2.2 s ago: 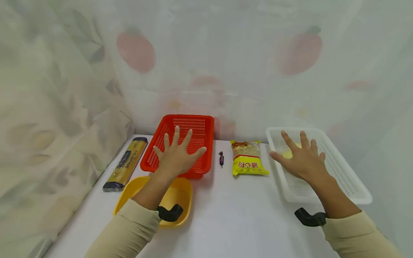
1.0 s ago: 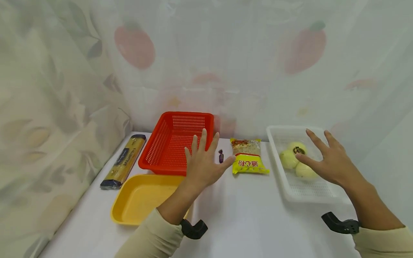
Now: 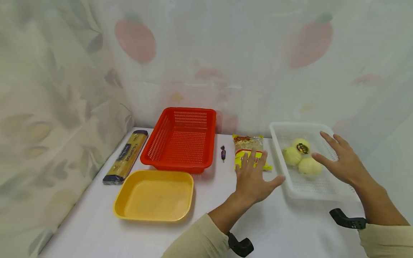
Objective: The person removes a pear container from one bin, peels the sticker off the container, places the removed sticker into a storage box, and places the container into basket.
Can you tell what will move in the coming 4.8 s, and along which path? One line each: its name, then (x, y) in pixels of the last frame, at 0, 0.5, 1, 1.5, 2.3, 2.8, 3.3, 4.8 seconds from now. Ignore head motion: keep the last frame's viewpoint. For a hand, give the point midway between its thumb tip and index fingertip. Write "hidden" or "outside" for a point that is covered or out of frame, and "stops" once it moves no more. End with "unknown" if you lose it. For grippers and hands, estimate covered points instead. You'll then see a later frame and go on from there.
left hand: (271, 163) (284, 169) (293, 172) unknown
right hand: (315, 144) (318, 144) (323, 144) (326, 145) (322, 146) (318, 149) (316, 152) (315, 158)

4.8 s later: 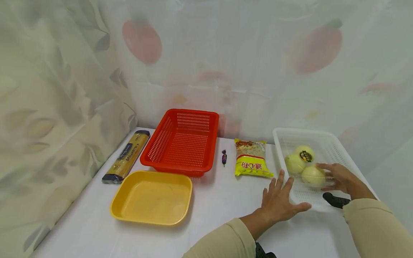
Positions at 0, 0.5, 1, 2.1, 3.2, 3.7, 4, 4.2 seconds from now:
clear plastic pear container: (306, 165) (307, 163) (310, 165) (322, 158) (323, 162) (313, 165) (304, 168) (298, 170)
round black and yellow sticker: (306, 156) (306, 156) (310, 157) (323, 149) (325, 152) (314, 155) (306, 157) (299, 160)
right hand: (319, 166) (319, 165) (323, 167) (341, 163) (344, 167) (336, 172) unknown

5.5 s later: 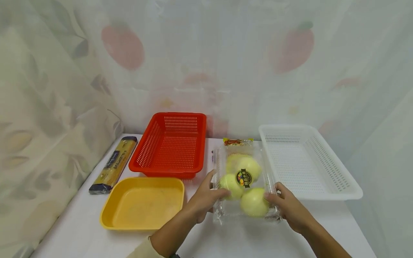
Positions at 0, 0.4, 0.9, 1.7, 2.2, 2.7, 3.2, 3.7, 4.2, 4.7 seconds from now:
clear plastic pear container: (244, 183) (239, 192) (235, 201) (233, 205) stops
round black and yellow sticker: (244, 178) (239, 187) (234, 194) (232, 198) stops
left hand: (220, 179) (215, 188) (211, 197) (210, 203) (207, 201) stops
right hand: (263, 195) (256, 203) (251, 211) (249, 214) (248, 215) (248, 213) (255, 190) (235, 184) (227, 189) (226, 191)

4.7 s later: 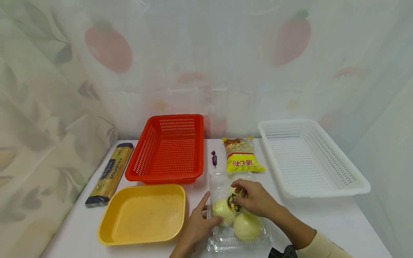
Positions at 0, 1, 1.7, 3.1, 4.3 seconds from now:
left hand: (211, 205) (211, 204) (211, 204) (211, 205) (184, 203)
right hand: (229, 195) (228, 195) (230, 199) (239, 193) (241, 195)

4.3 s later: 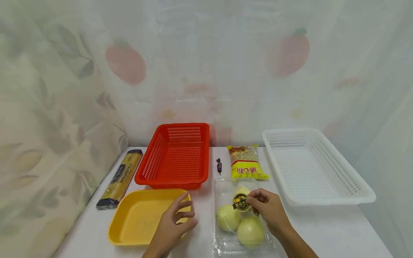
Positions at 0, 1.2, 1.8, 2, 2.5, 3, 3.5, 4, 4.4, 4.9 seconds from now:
round black and yellow sticker: (241, 201) (242, 201) (242, 201) (242, 201) (242, 202) (243, 202) (245, 196) (238, 191) (224, 188) (200, 187)
left hand: (188, 205) (123, 206) (106, 211) (105, 213) (114, 219) (118, 223) stops
right hand: (243, 200) (245, 199) (245, 199) (245, 199) (245, 199) (246, 200) (248, 194) (241, 189) (228, 187) (204, 185)

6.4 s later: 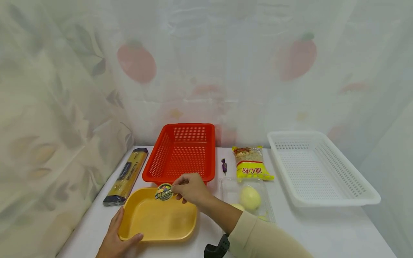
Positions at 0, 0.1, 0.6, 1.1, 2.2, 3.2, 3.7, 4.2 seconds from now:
round black and yellow sticker: (164, 192) (162, 193) (155, 201) (157, 206) (158, 215) stops
right hand: (166, 189) (164, 190) (157, 198) (159, 204) (160, 214) (159, 212) (155, 204) (154, 202)

